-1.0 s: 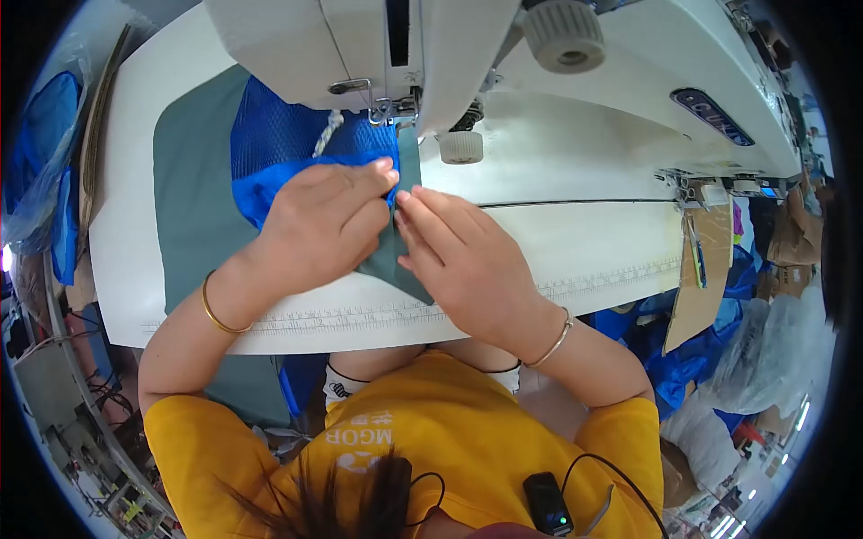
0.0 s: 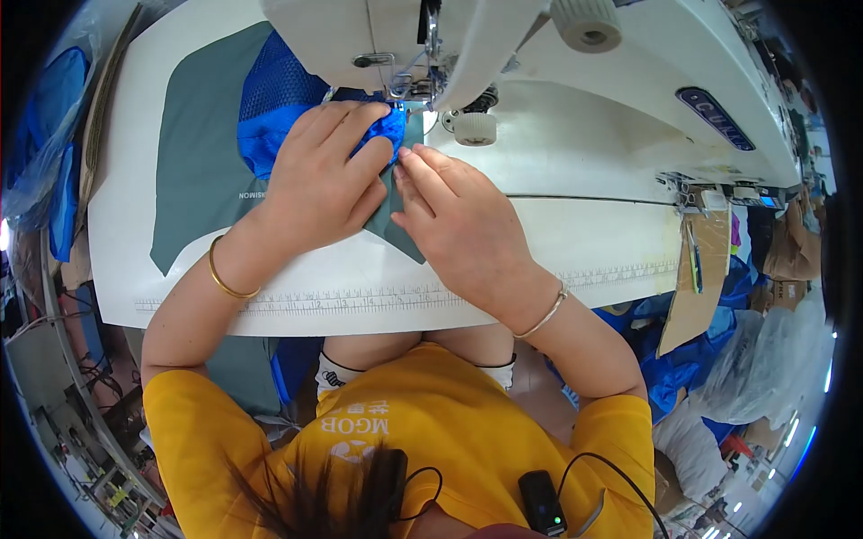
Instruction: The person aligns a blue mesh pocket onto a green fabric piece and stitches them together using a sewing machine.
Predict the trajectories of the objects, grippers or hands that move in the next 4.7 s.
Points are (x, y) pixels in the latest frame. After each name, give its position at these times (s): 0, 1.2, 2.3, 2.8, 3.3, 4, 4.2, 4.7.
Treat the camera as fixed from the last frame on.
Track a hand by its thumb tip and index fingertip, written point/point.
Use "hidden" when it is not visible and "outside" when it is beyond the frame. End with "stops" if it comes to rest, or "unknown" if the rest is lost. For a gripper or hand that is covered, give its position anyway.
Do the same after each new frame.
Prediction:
blue mesh pocket: (294, 105) (297, 111) (303, 88) (311, 98) (321, 95) (317, 105) (322, 103) (343, 126)
left hand: (369, 172)/(378, 148) (379, 175)/(383, 134) (334, 160)/(354, 139) (364, 178)/(375, 159) (371, 173)/(382, 153) (380, 183)/(401, 160) (379, 181)/(396, 161) (353, 163)/(374, 141)
right hand: (403, 222)/(405, 172) (404, 222)/(401, 174) (421, 239)/(423, 194) (423, 233)/(421, 195) (415, 232)/(406, 194) (412, 236)/(407, 197) (411, 239)/(406, 201) (399, 246)/(401, 197)

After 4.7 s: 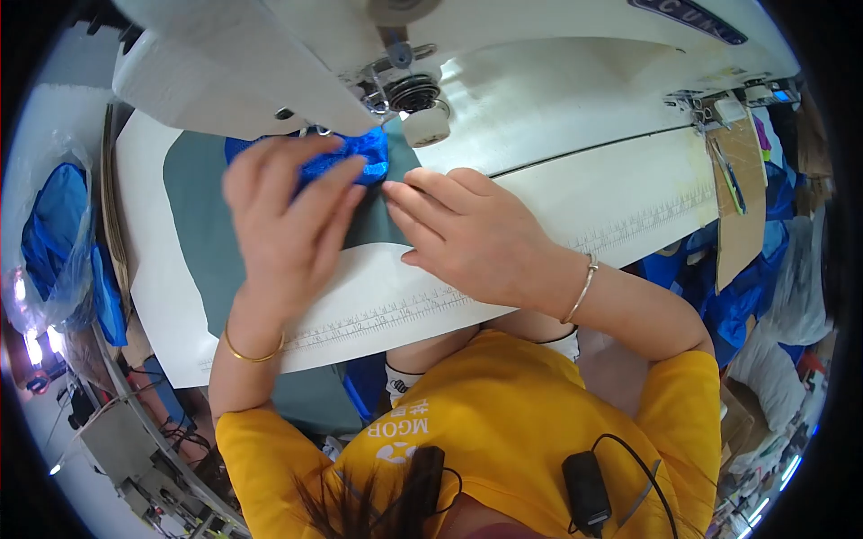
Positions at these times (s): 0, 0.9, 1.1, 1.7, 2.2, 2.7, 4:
blue mesh pocket: (317, 162) (290, 147) (291, 150) (285, 146) (280, 147) (281, 146) (276, 163)
green fabric piece: (213, 213) (222, 213) (221, 213) (222, 216) (221, 218) (221, 218) (213, 235)
left hand: (340, 191)/(349, 166) (377, 190)/(371, 172) (372, 189)/(371, 165) (374, 189)/(384, 172) (376, 195)/(381, 178) (376, 194)/(381, 180) (413, 287)/(421, 282)
right hand: (415, 254)/(400, 207) (428, 248)/(415, 203) (426, 241)/(410, 199) (429, 245)/(417, 208) (428, 244)/(415, 207) (429, 245)/(415, 206) outside/(523, 538)

